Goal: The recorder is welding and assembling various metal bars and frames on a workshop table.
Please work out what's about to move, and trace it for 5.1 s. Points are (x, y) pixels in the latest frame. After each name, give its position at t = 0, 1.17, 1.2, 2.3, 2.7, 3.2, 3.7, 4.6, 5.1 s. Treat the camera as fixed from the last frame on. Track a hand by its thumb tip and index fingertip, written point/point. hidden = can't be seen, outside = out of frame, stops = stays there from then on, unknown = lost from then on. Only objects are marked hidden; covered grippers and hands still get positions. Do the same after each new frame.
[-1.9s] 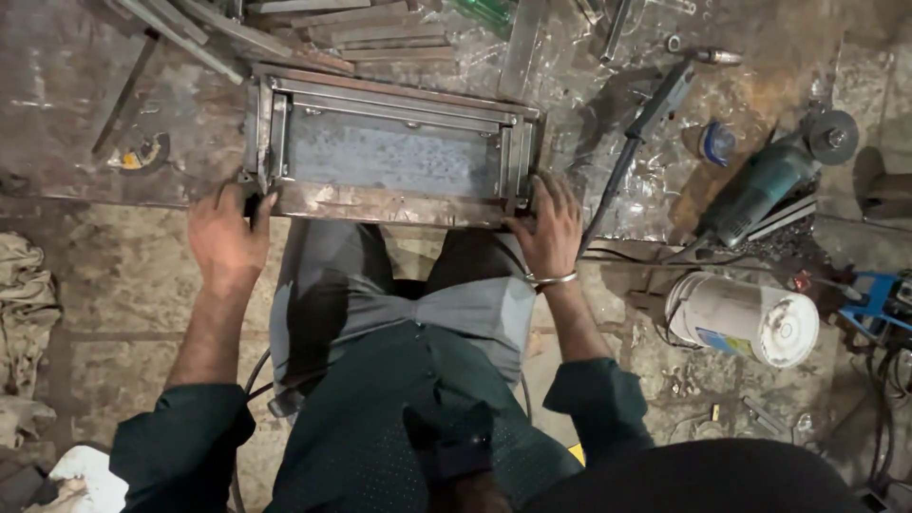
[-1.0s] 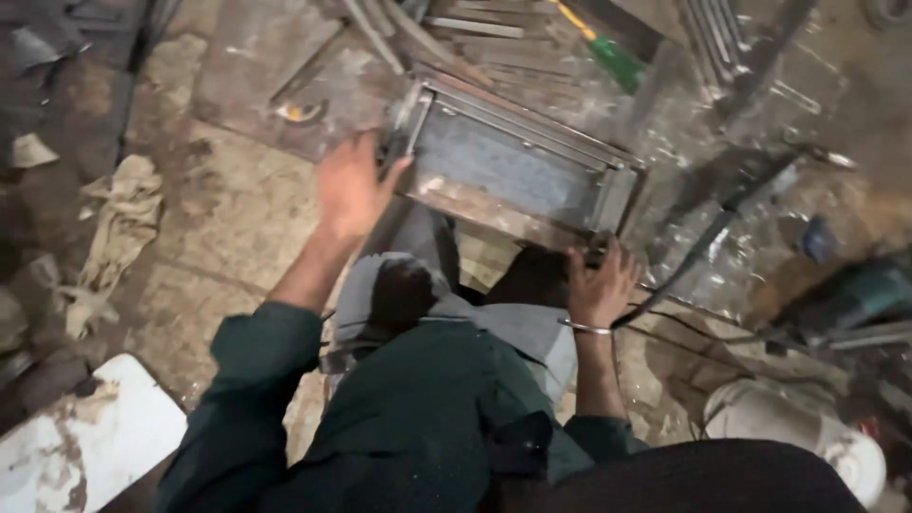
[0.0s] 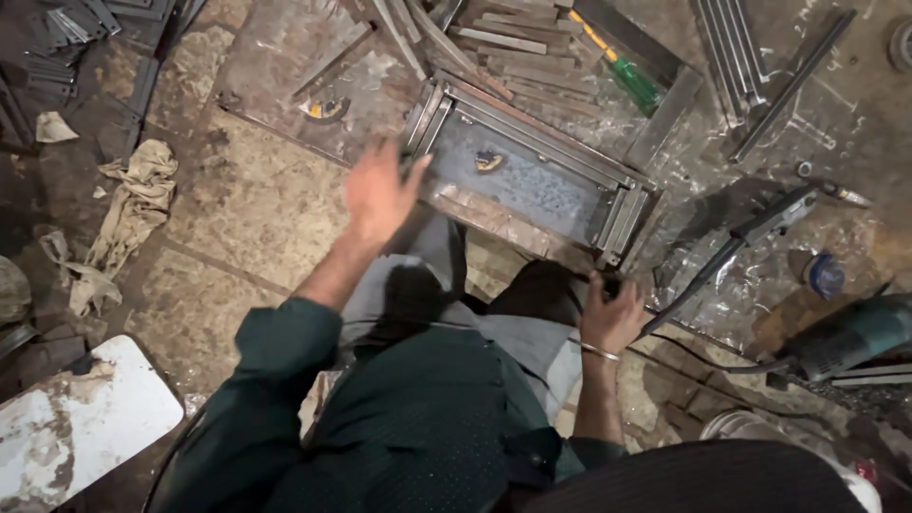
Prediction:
U-shaped metal bar frame: (539, 137) (534, 146) (534, 146) (529, 131) (496, 141) (473, 166) (465, 178) (462, 180) (470, 182)
left hand: (431, 161)/(406, 144) (409, 163)/(395, 177) (410, 161)/(398, 177) (410, 154)/(406, 139) (395, 143)/(382, 142) (389, 152)/(373, 137) (472, 163)/(481, 163) (473, 172)/(483, 178) (471, 184)/(485, 185)
right hand: (594, 273)/(621, 278) (606, 268)/(599, 276) (605, 269)/(598, 277) (616, 278)/(626, 272) (591, 248)/(607, 248) (581, 244)/(593, 243) (591, 251)/(608, 242) (615, 250)/(656, 194) (484, 174)/(528, 107)

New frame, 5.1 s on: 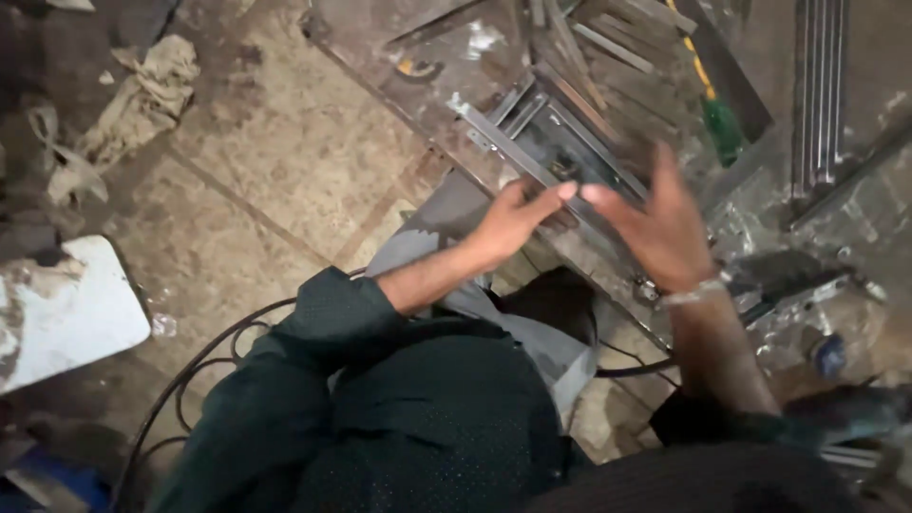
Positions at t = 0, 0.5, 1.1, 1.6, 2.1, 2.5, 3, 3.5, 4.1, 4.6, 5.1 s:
U-shaped metal bar frame: (549, 182) (546, 184) (548, 182) (550, 163) (571, 160) (691, 130) (796, 183) (665, 148) (628, 154) (628, 149) (647, 157)
left hand: (563, 189)/(569, 192) (574, 202)/(576, 208) (568, 199)/(575, 196) (571, 176)/(556, 195) (598, 161)/(594, 153) (730, 144)/(706, 144) (787, 219)/(772, 174) (686, 194)/(693, 161) (662, 203)/(665, 179) (677, 207)/(676, 173) (678, 206)/(672, 174)
right hand: (592, 187)/(654, 130) (466, 114)/(501, 64) (483, 70)/(516, 34) (638, 233)/(655, 205) (650, 299)/(663, 294) (646, 289)/(657, 281) (599, 265)/(626, 247) (652, 303)/(665, 298) (672, 265)/(693, 260) (663, 270)/(687, 267) (707, 250)/(799, 257)

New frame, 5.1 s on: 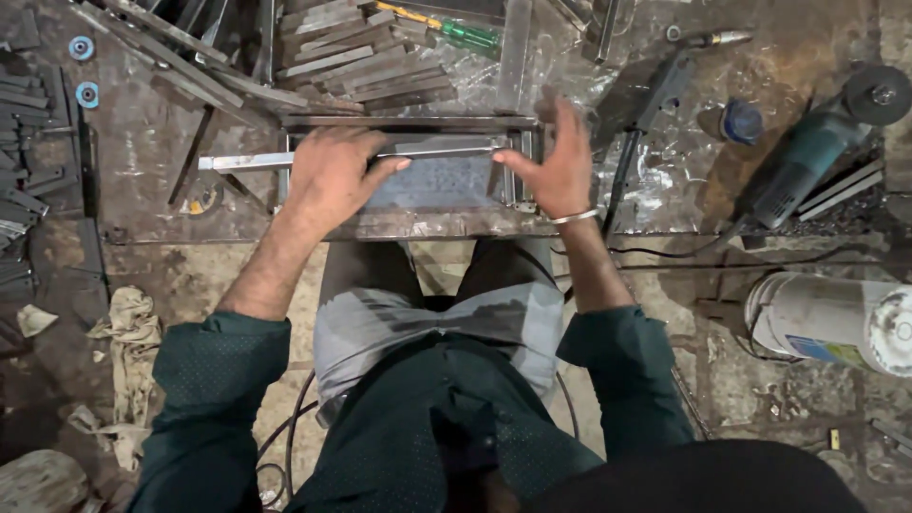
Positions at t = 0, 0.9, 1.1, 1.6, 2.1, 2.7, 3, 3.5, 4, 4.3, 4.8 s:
U-shaped metal bar frame: (356, 154) (341, 160) (323, 166) (324, 166) (350, 162) (359, 155) (358, 125) (420, 104) (420, 56) (438, 48) (539, 88)
welding torch: (658, 93) (658, 93) (658, 93) (658, 93) (658, 93) (658, 93) (658, 93) (658, 93) (658, 93) (655, 45) (685, 248)
left hand: (407, 167)/(384, 148) (269, 204)/(214, 162) (223, 207)/(154, 160) (229, 196)/(173, 146) (212, 191)/(130, 139) (379, 166)/(353, 148) (378, 125)/(358, 121) (416, 83)/(423, 88) (453, 66)/(425, 42) (475, 59)/(443, 45) (580, 98)/(547, 81)
right hand: (494, 158)/(560, 94) (373, 182)/(362, 144) (370, 174)/(366, 142) (360, 180)/(364, 148) (370, 181)/(370, 150) (565, 241)/(572, 252) (527, 252)/(536, 246) (478, 283)/(483, 260) (659, 110)/(684, 112) (639, 57)/(679, 51) (677, 275)/(685, 261)

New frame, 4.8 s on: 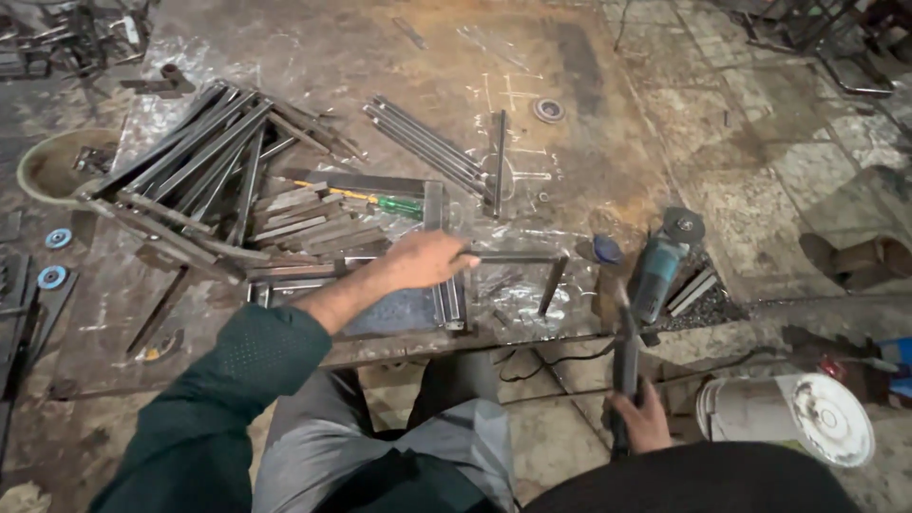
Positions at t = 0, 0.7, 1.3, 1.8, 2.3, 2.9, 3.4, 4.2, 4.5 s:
U-shaped metal bar frame: (449, 258) (476, 258) (477, 262) (476, 270) (484, 283) (490, 285) (492, 285) (487, 285) (498, 286)
welding torch: (626, 368) (595, 375) (581, 388) (583, 392) (573, 406) (572, 404) (569, 406) (569, 400) (581, 407)
left hand: (474, 260)/(456, 254) (488, 266)/(469, 259) (493, 273)/(475, 263) (489, 282)/(473, 272) (493, 294)/(477, 281) (497, 296)/(481, 284) (496, 296)/(480, 286) (492, 300)/(479, 287) (478, 345)/(505, 260)
right hand: (615, 389)/(620, 376) (593, 394)/(591, 408) (580, 401)/(574, 410) (589, 402)/(575, 407) (575, 410)/(566, 427) (578, 406)/(568, 416) (574, 405)/(566, 414) (573, 405)/(563, 414) (585, 408)/(575, 402)

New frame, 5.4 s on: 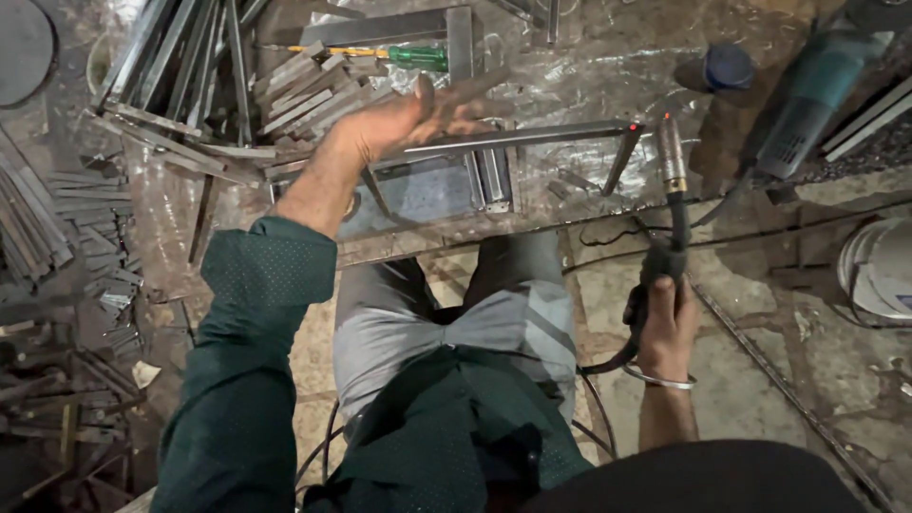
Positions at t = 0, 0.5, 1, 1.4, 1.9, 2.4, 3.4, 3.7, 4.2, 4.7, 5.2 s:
U-shaped metal bar frame: (499, 140) (479, 125) (481, 128) (485, 129) (484, 130) (486, 128) (487, 82) (478, 42) (484, 107) (484, 112) (481, 114)
welding torch: (665, 264) (638, 263) (626, 251) (627, 250) (625, 252) (625, 254) (671, 269) (686, 274) (652, 289) (616, 284) (617, 271)
left hand: (420, 89)/(501, 76) (480, 128)/(477, 117) (485, 133)/(486, 121) (483, 134)/(484, 122) (485, 132)/(481, 123) (488, 130)/(488, 120) (509, 86)/(487, 83) (477, 24)/(464, 29) (488, 102)/(489, 105) (489, 112)/(489, 112) (487, 113)/(487, 109)
right hand: (664, 275)/(648, 274) (638, 272)/(626, 272) (623, 264)/(614, 272) (621, 265)/(611, 271) (620, 266)/(612, 276) (620, 270)/(608, 282) (670, 279)/(650, 284) (688, 287)/(663, 287) (654, 301)/(635, 302) (612, 291)/(605, 303) (616, 278)/(606, 295)

